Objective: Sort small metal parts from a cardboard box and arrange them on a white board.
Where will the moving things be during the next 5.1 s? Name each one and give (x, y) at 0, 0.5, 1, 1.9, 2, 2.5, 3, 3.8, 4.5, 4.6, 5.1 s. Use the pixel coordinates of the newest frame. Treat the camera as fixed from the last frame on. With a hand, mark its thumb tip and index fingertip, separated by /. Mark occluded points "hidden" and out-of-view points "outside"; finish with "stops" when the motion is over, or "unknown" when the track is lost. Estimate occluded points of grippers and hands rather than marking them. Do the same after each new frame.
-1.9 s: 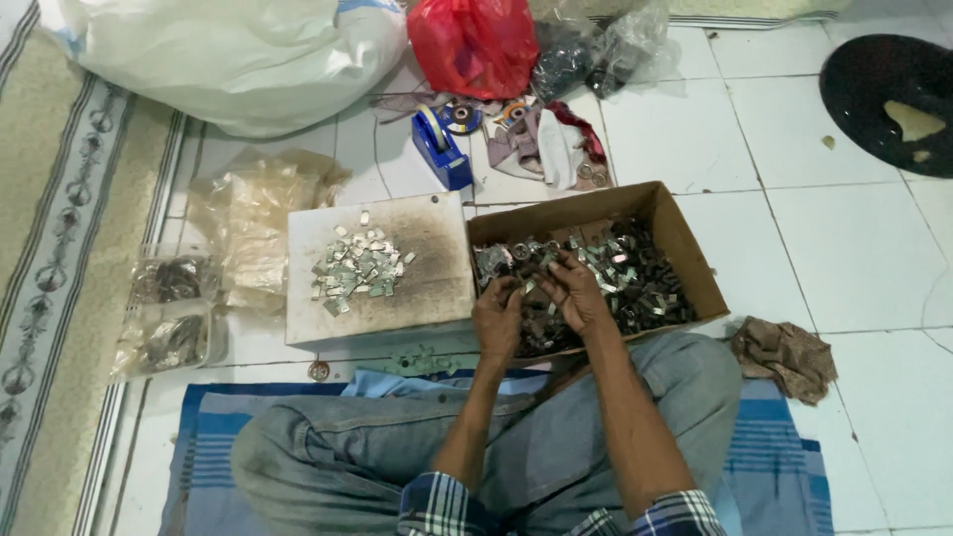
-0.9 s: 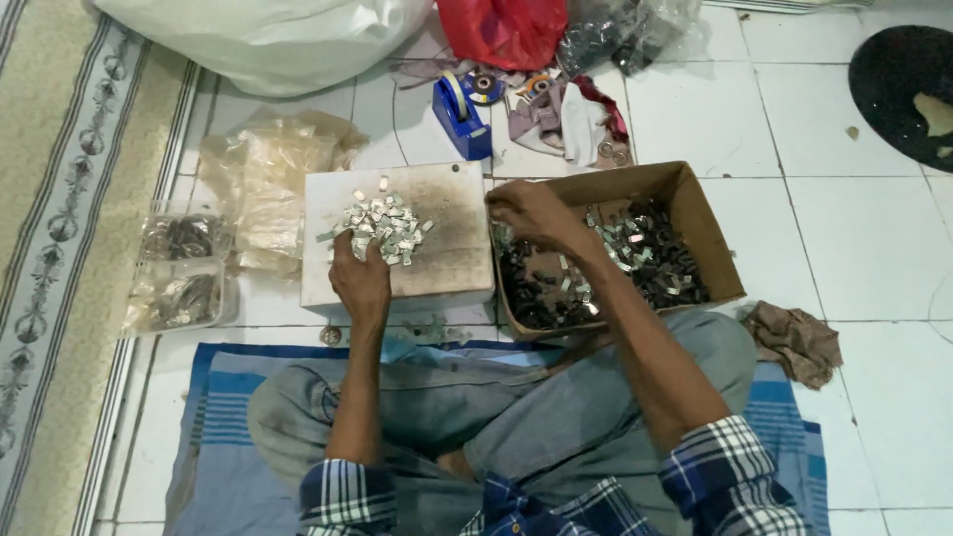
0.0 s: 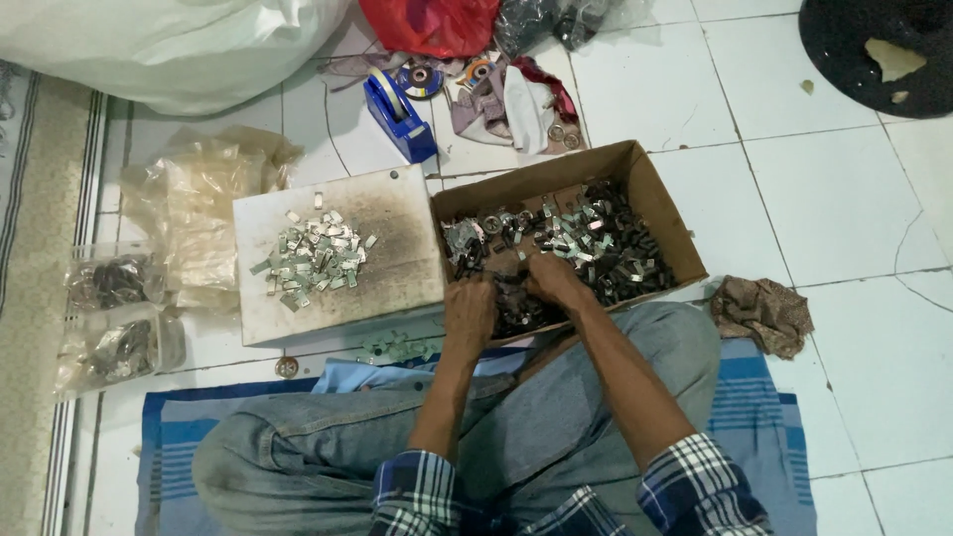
left hand: (484, 290)/(484, 271) (497, 304)/(496, 319) (496, 302)/(495, 276) (505, 305)/(500, 280) (510, 301)/(502, 278) (510, 301)/(511, 285) (499, 305)/(504, 285) (500, 306)/(504, 282) (507, 304)/(509, 288) stops
right hand: (527, 283)/(533, 279) (517, 274)/(520, 271) (542, 250)/(542, 244) (545, 269)/(554, 263) (551, 257)/(557, 256) (536, 260)/(541, 268) (541, 266)/(541, 275) (532, 251)/(537, 261) (541, 245)/(540, 233) (538, 246)/(539, 232) (537, 258)/(538, 252)

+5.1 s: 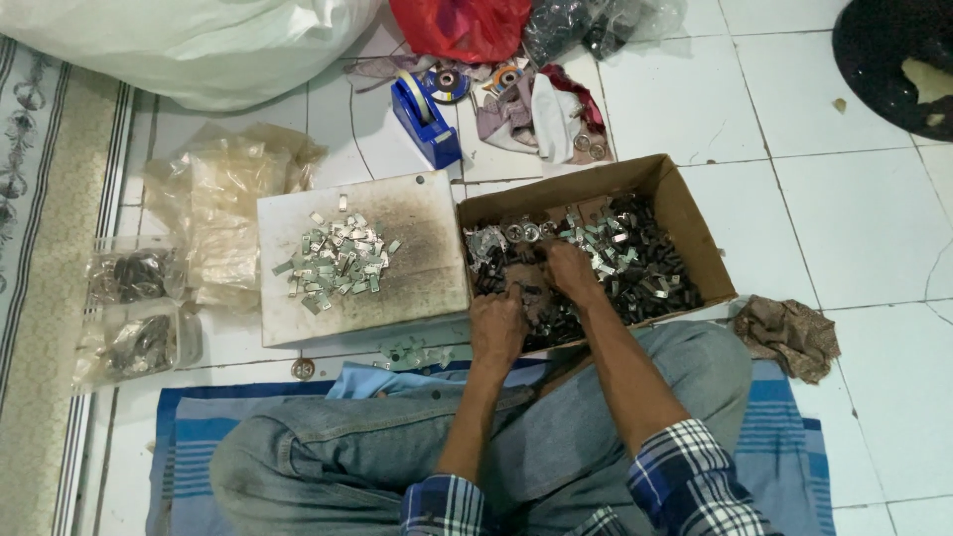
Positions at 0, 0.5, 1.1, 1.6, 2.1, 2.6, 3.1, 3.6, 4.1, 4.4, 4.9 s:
bunch of small silver metal plates: hidden hidden hidden hidden hidden (498, 256) (331, 263) hidden hidden hidden hidden
left hand: (517, 311)/(518, 289) (516, 310)/(515, 291) (518, 314)/(516, 282) (516, 307)/(516, 289) (511, 304)/(513, 292) (485, 270)/(493, 264) (333, 271)/(317, 248) (502, 265)/(508, 252) (518, 304)/(517, 306) (519, 302)/(520, 303) (509, 307)/(511, 315)
right hand: (547, 263)/(549, 258) (540, 267)/(546, 257) (563, 240)/(565, 235) (553, 267)/(552, 253) (552, 265)/(557, 261) (510, 248)/(519, 239) (361, 242)/(355, 223) (577, 253)/(580, 246) (541, 285)/(554, 275) (554, 308)/(563, 286) (540, 265)/(544, 282)

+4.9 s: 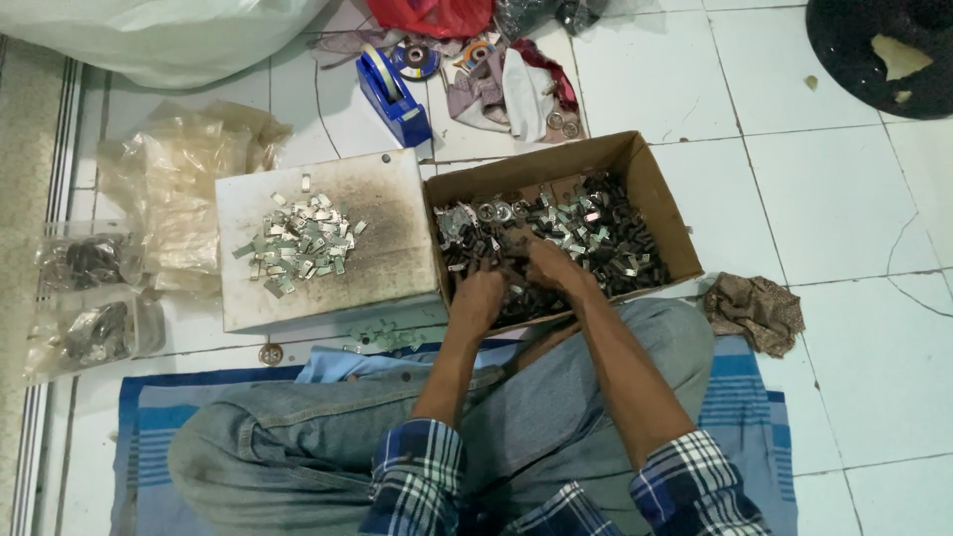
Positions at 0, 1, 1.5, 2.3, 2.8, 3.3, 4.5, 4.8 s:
left hand: (492, 294)/(494, 302) (491, 249)/(490, 247) (465, 252)/(463, 255) (469, 274)/(466, 280) (457, 254)/(453, 241) (469, 280)/(471, 290) (473, 265)/(472, 279) (491, 255)/(487, 249)
right hand: (523, 252)/(527, 268) (521, 254)/(517, 239) (495, 249)/(494, 259) (536, 239)/(540, 232) (532, 274)/(535, 280) (529, 273)/(534, 270) (513, 286)/(518, 293) (503, 276)/(502, 268)

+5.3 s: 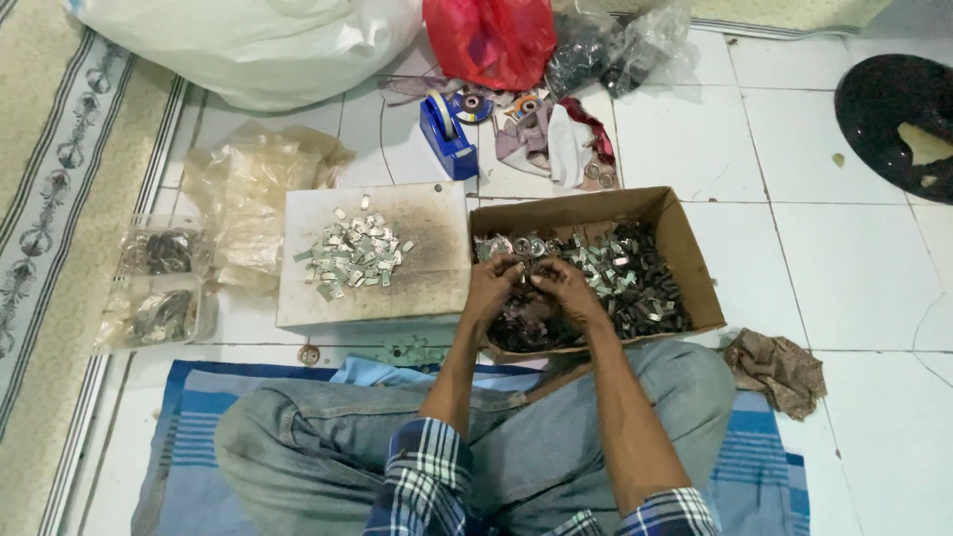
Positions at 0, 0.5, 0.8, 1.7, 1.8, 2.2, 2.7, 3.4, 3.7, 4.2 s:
bunch of small silver metal plates: (526, 271) (536, 271) (535, 275) (332, 250) hidden hidden hidden hidden hidden hidden
left hand: (523, 267)/(522, 260) (528, 265)/(529, 261) (535, 269)/(531, 266) (311, 227)/(319, 219) (311, 235)/(312, 229) (527, 254)/(531, 244) (555, 311)/(542, 309) (545, 300)/(540, 307) (568, 300)/(568, 300) (577, 292)/(570, 284)
right hand: (523, 281)/(529, 268) (540, 265)/(535, 262) (535, 278)/(534, 267) (361, 240)/(347, 218) (369, 249)/(363, 224) (591, 270)/(584, 263) (569, 276)/(561, 257) (585, 293)/(586, 292) (564, 287)/(566, 280) (572, 284)/(569, 267)

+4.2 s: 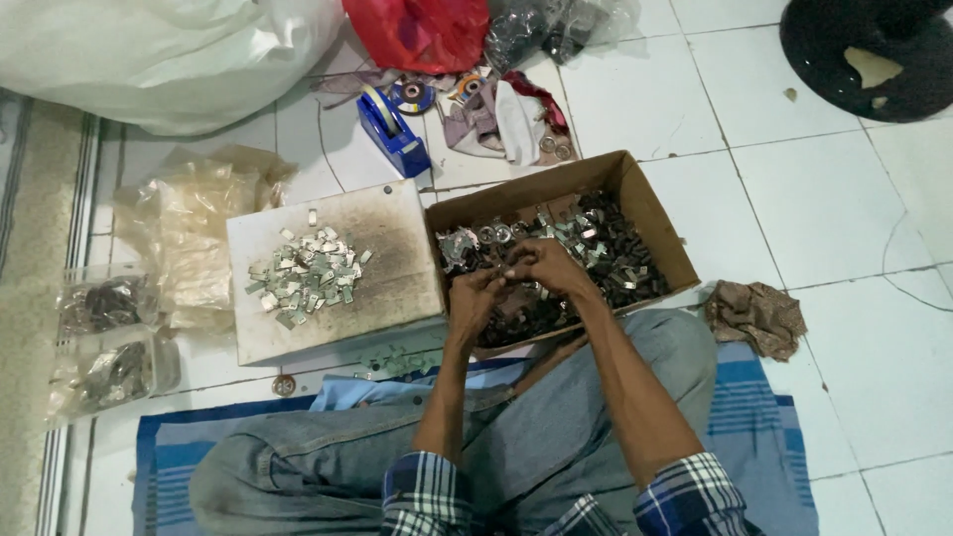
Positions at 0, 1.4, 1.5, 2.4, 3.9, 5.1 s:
bunch of small silver metal plates: (503, 274) (491, 283) (491, 281) (489, 283) (489, 282) (481, 268)
left hand: (511, 280)/(507, 272) (504, 282)/(504, 281) (504, 281)/(504, 281) (498, 280)/(499, 282) (502, 281)/(500, 276) (487, 274)/(484, 270)
right hand: (506, 273)/(502, 255) (539, 275)/(542, 275) (536, 275)/(541, 279) (515, 263)/(516, 258) (520, 257)/(520, 244) (498, 250)/(501, 244)

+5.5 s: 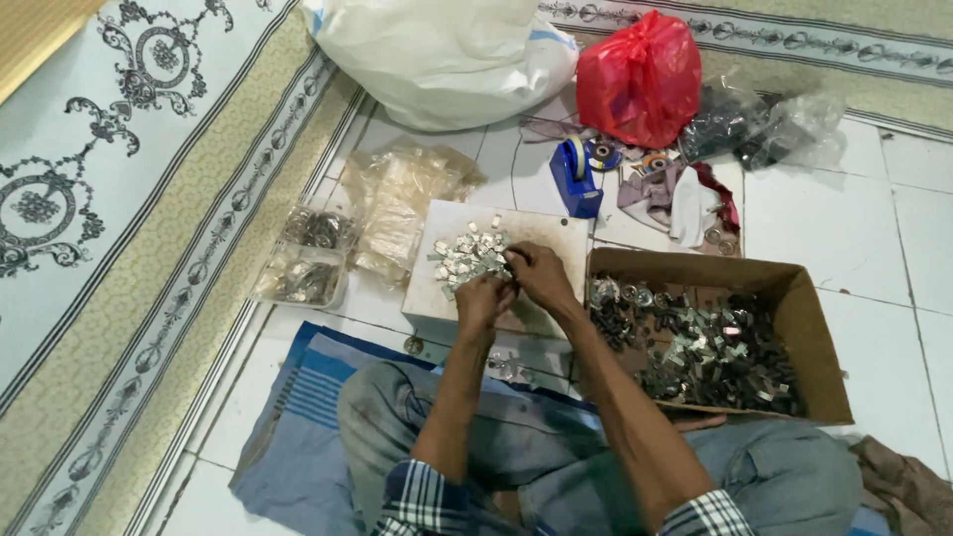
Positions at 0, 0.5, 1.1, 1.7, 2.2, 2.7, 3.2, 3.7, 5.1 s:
left hand: (502, 275)/(500, 273) (497, 263)/(497, 249) (621, 349)/(616, 358) (616, 351)/(614, 363) (620, 351)/(615, 365) (635, 328)/(634, 329) (631, 330)/(635, 334) (633, 327)/(630, 325) (631, 346)/(629, 339)
right hand: (508, 250)/(503, 246) (540, 257)/(536, 244) (659, 344)/(671, 347) (639, 340)/(637, 329) (642, 355)/(648, 353) (636, 346)/(638, 337) (634, 358)/(642, 346) (639, 328)/(640, 318) (661, 359)/(668, 363)

